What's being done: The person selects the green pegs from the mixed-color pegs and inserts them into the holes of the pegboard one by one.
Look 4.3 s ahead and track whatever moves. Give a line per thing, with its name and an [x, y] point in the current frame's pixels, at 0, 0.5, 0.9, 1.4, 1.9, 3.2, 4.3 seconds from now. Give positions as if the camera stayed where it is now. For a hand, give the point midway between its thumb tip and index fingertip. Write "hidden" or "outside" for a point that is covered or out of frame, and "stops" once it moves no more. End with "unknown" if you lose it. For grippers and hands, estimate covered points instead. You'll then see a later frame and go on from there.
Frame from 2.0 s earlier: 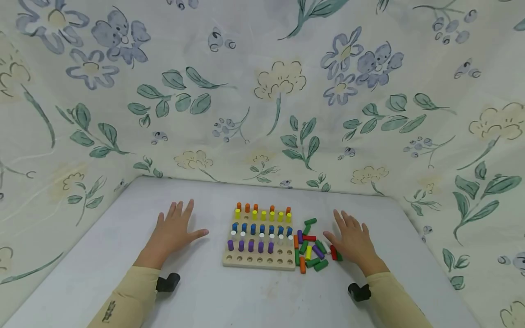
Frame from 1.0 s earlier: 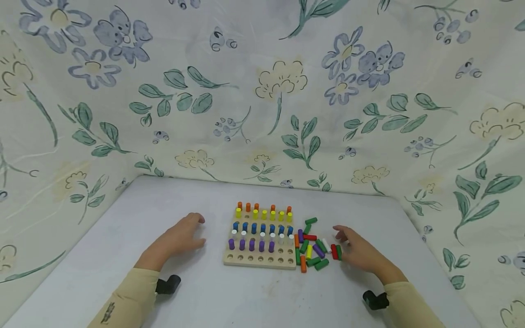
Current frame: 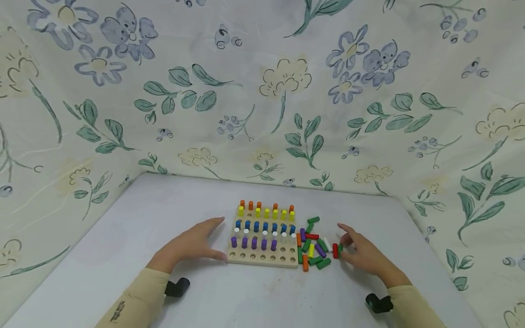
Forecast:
green wooden peg: [341, 249] [341, 247] [342, 246] [342, 246] [342, 245] [342, 245] [321, 240]
right hand: [325, 237] [327, 233] [328, 232] [328, 233] [326, 239] [328, 241] [306, 238]

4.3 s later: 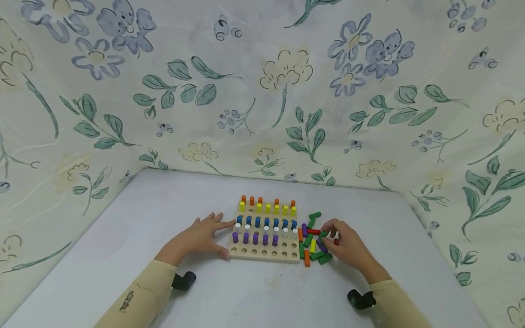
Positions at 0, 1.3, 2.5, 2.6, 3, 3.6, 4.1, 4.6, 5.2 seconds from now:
green wooden peg: [323, 235] [306, 238] [292, 240] [290, 241] [284, 242] [275, 243] [268, 243] [261, 244] [252, 243]
right hand: [308, 234] [290, 238] [276, 240] [275, 240] [269, 241] [259, 243] [252, 243] [245, 243] [238, 243]

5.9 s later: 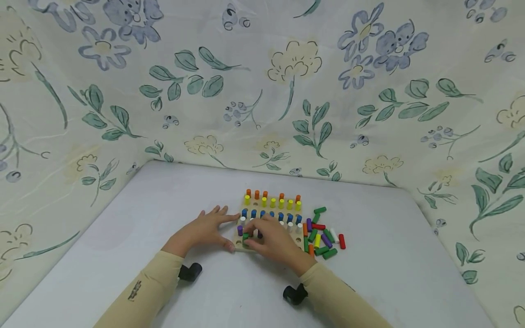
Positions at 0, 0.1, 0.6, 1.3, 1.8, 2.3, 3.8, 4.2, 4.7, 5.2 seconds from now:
right hand: [232, 236] [230, 236] [227, 236] [225, 238] [225, 236] [230, 235] [248, 236] [253, 236] [259, 237] [264, 238]

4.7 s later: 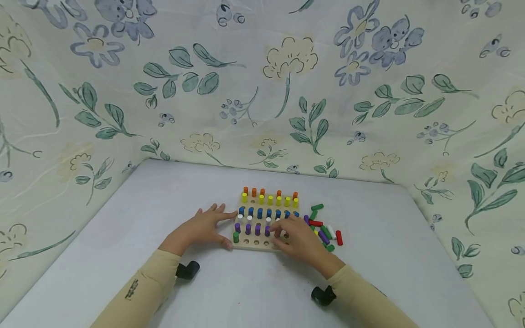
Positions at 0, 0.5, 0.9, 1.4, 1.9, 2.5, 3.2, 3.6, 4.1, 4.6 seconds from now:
right hand: [257, 235] [261, 236] [265, 236] [272, 234] [279, 236] [286, 236] [286, 237] [287, 234] [289, 232] [292, 229]

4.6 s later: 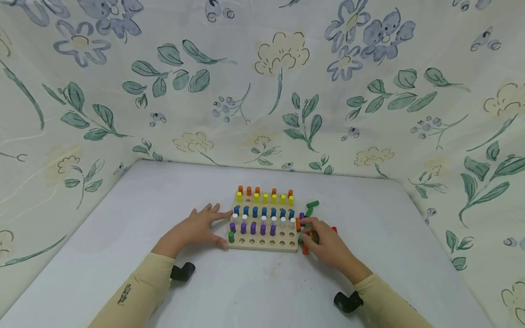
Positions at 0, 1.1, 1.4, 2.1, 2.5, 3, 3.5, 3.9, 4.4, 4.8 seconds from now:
green wooden peg: [303, 234] [302, 235] [302, 235] [302, 234] [301, 233] [296, 234] [291, 234] [286, 235] [281, 235] [277, 235]
right hand: [287, 227] [285, 235] [286, 237] [286, 235] [285, 235] [280, 235] [274, 235] [270, 235] [265, 236] [261, 235]

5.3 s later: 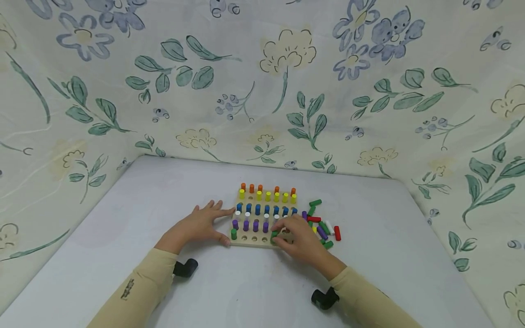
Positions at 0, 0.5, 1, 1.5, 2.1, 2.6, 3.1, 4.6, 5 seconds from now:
green wooden peg: [275, 234] [270, 235] [264, 235] [259, 235] [252, 234] [246, 233] stops
right hand: [259, 234] [254, 234] [248, 235] [244, 235] [236, 233] [232, 231] [230, 233] [239, 232] [243, 233]

